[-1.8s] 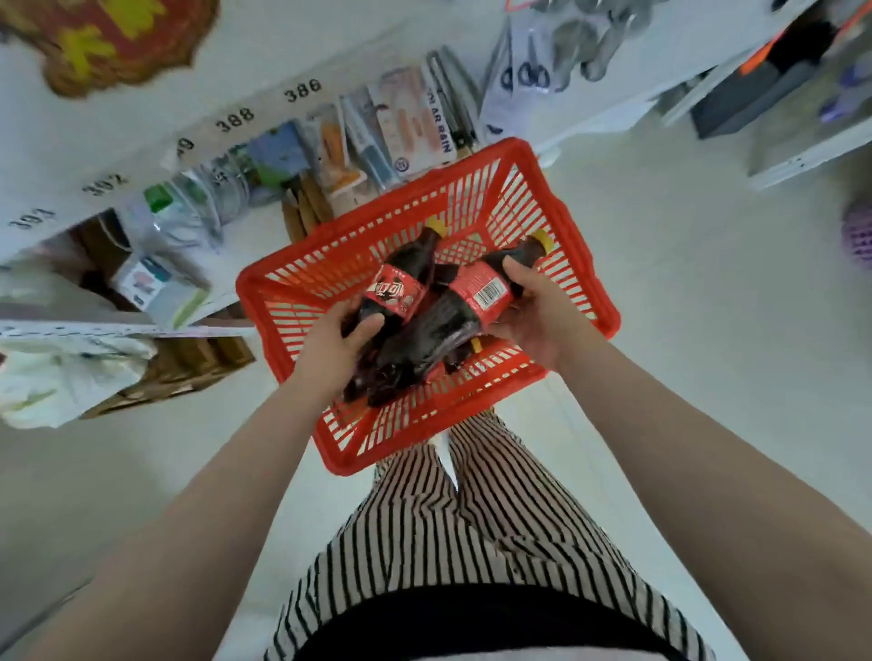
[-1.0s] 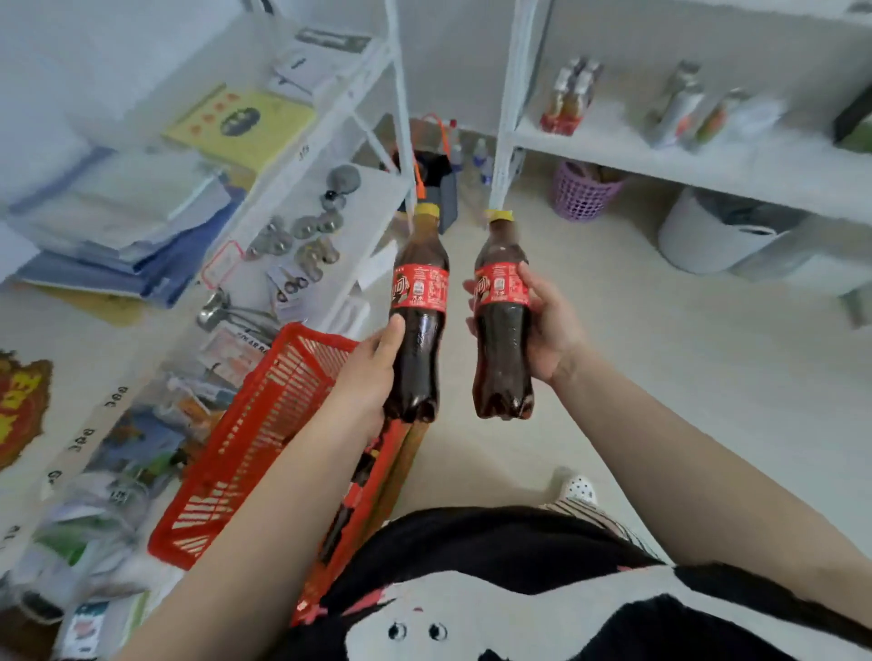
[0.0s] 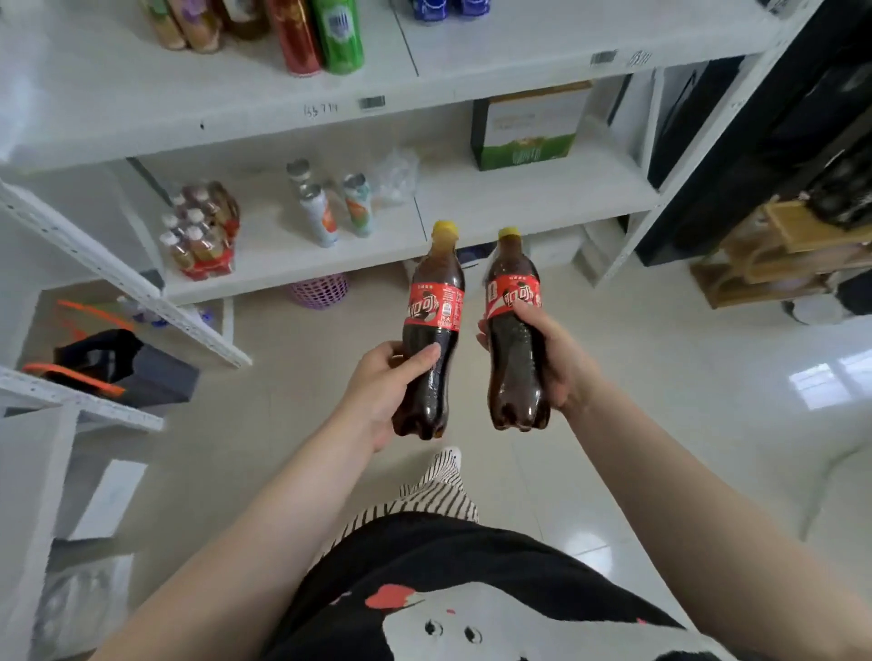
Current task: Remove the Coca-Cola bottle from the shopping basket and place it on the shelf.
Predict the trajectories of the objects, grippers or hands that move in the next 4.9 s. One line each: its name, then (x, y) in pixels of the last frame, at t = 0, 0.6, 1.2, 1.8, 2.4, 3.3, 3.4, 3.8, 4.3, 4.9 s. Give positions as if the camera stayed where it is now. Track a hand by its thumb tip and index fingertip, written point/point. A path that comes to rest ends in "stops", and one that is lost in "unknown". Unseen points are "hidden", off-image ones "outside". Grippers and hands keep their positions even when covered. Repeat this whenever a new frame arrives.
Coca-Cola bottle with yellow cap: (432, 331) (560, 79) outside outside outside outside outside outside outside outside
Coca-Cola bottle with yellow cap: (515, 328) (610, 95) outside outside outside outside outside outside outside outside
left hand: (437, 349)/(428, 352) (543, 146)/(525, 155) outside outside outside outside outside outside outside (514, 62)/(489, 40)
right hand: (506, 304)/(484, 319) (592, 123)/(577, 133) outside outside outside outside outside outside outside (535, 26)/(516, 5)

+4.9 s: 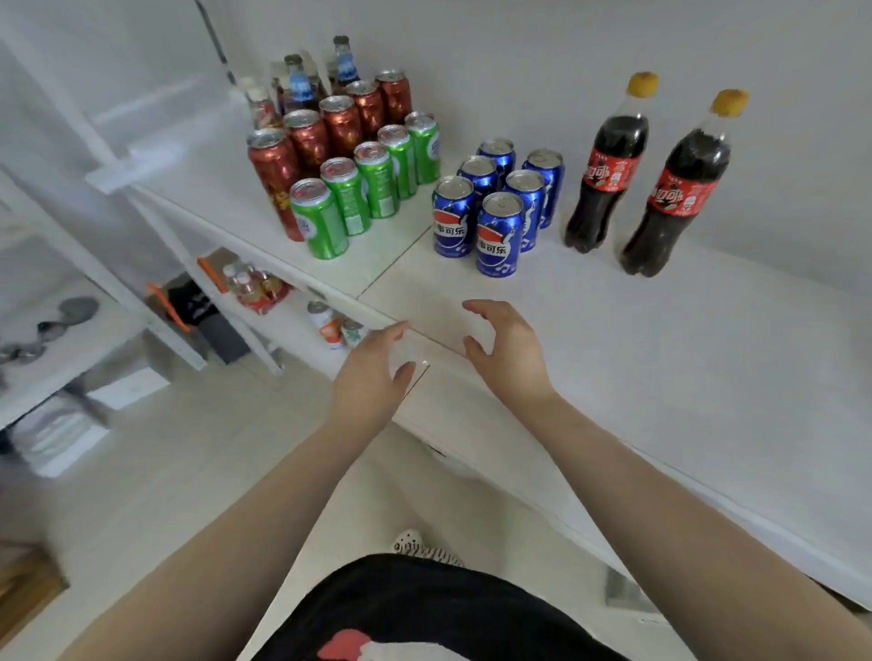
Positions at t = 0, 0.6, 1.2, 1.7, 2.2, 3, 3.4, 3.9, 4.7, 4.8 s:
left hand: (409, 362)/(403, 322) (83, 614)/(60, 572) outside outside outside outside outside outside outside outside
right hand: (470, 341)/(465, 307) (166, 541)/(165, 501) outside outside outside outside outside outside outside outside

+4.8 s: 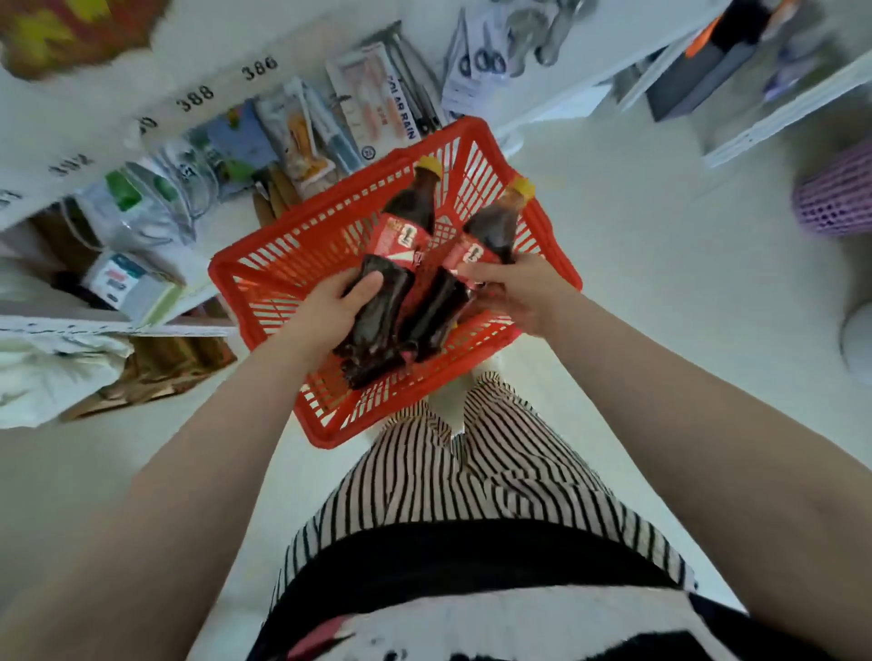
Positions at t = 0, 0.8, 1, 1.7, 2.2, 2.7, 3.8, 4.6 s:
Coca-Cola bottle with yellow cap: (391, 259) (827, 318) outside outside outside outside outside outside
Coca-Cola bottle with yellow cap: (459, 273) outside outside outside outside outside outside outside
left hand: (384, 275)/(390, 280) outside/(866, 374) outside outside outside outside outside outside
right hand: (456, 279)/(459, 260) outside outside outside outside outside outside outside

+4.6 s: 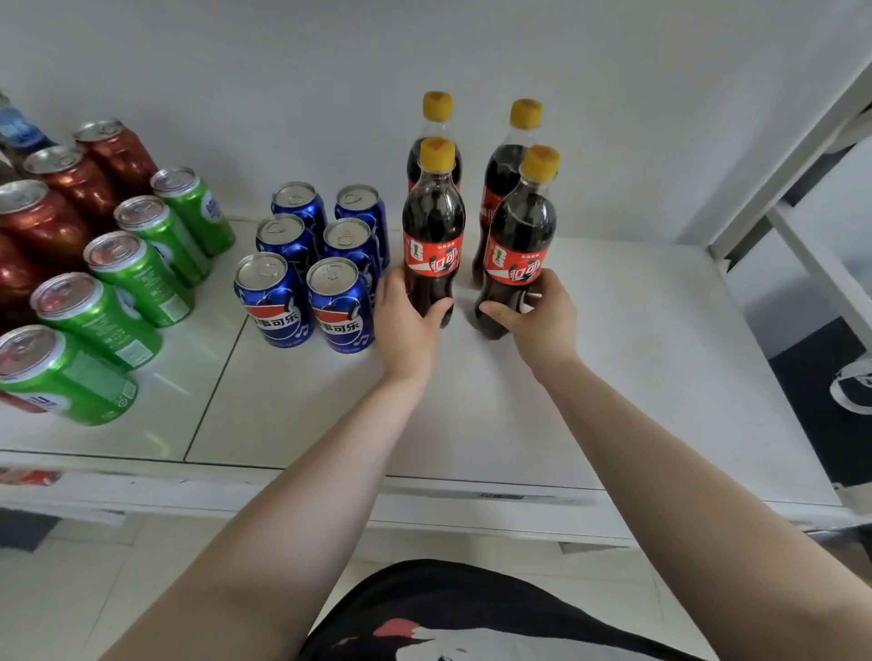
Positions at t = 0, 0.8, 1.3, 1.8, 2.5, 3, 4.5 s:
Coca-Cola bottle with yellow cap: (516, 251) (514, 239) (499, 266) stops
left hand: (448, 298)/(413, 269) (444, 290)/(409, 258) (407, 460)/(385, 408) outside unknown
right hand: (482, 305)/(513, 282) (479, 293)/(513, 273) (494, 386)/(510, 350) outside outside unknown

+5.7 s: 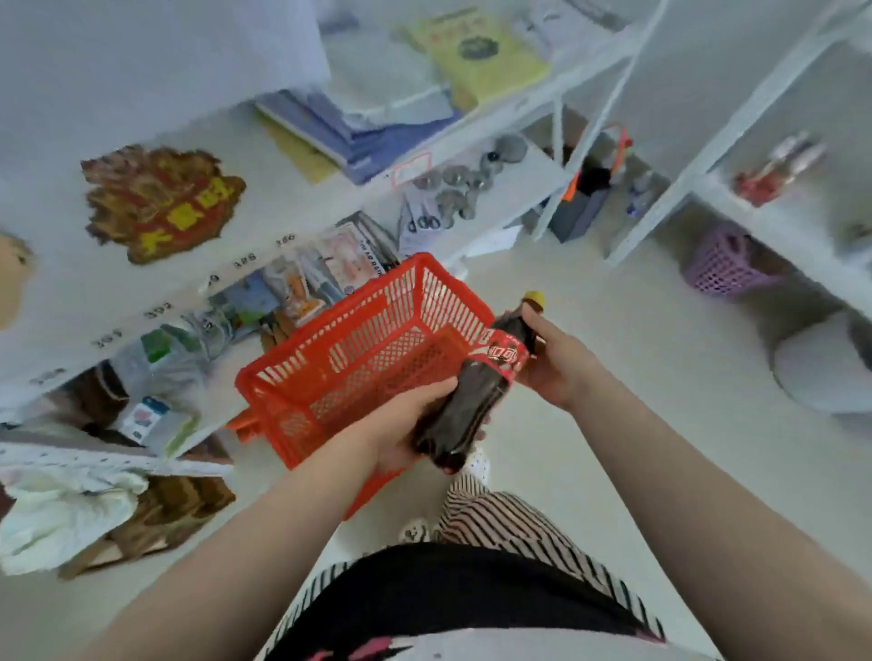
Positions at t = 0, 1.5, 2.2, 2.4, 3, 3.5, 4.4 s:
Coca-Cola bottle with yellow cap: (481, 380) outside outside outside outside outside outside
left hand: (460, 384)/(485, 409) outside outside outside outside outside outside
right hand: (516, 309)/(500, 324) outside outside outside outside outside outside

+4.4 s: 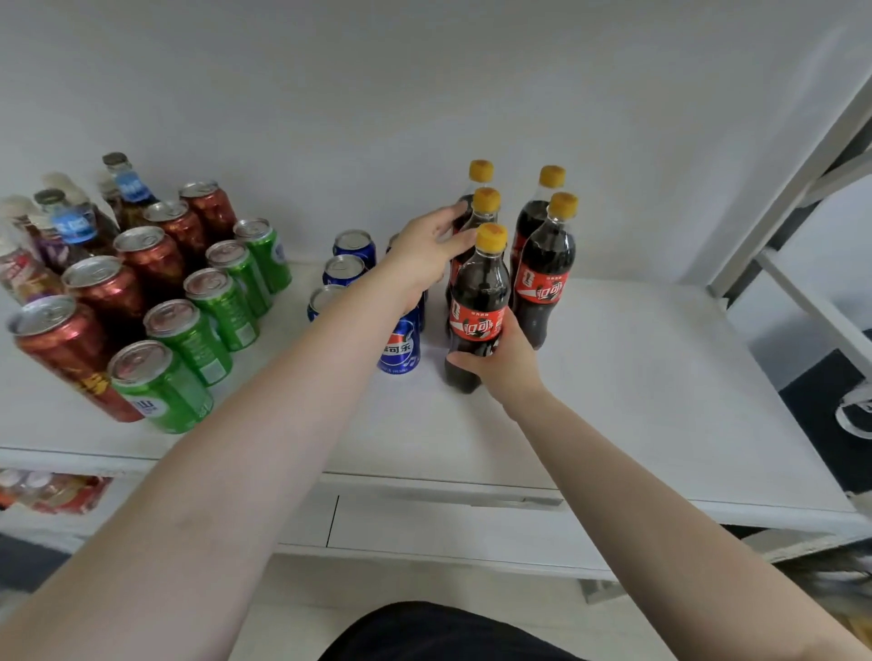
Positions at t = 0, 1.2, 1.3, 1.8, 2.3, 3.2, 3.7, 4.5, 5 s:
Coca-Cola bottle with yellow cap: (544, 274) (544, 274) (544, 274) (544, 274) (544, 274) (527, 273) (523, 267) stops
Coca-Cola bottle with yellow cap: (477, 312) (474, 301) (475, 299) stops
left hand: (479, 232)/(461, 203) (490, 233)/(479, 186) (489, 232)/(476, 185) (493, 225)/(474, 181) (524, 194)/(506, 128) (560, 219)/(559, 160) (550, 214)/(553, 158) (398, 285)/(391, 244) (390, 290)/(398, 258)
right hand: (446, 358)/(480, 305) (447, 344)/(484, 298) (446, 343)/(483, 297) (444, 336)/(482, 295) (490, 373)/(516, 344) (508, 321)/(538, 266) (501, 316)/(534, 262) (433, 388)/(451, 375) (367, 346)/(409, 319)

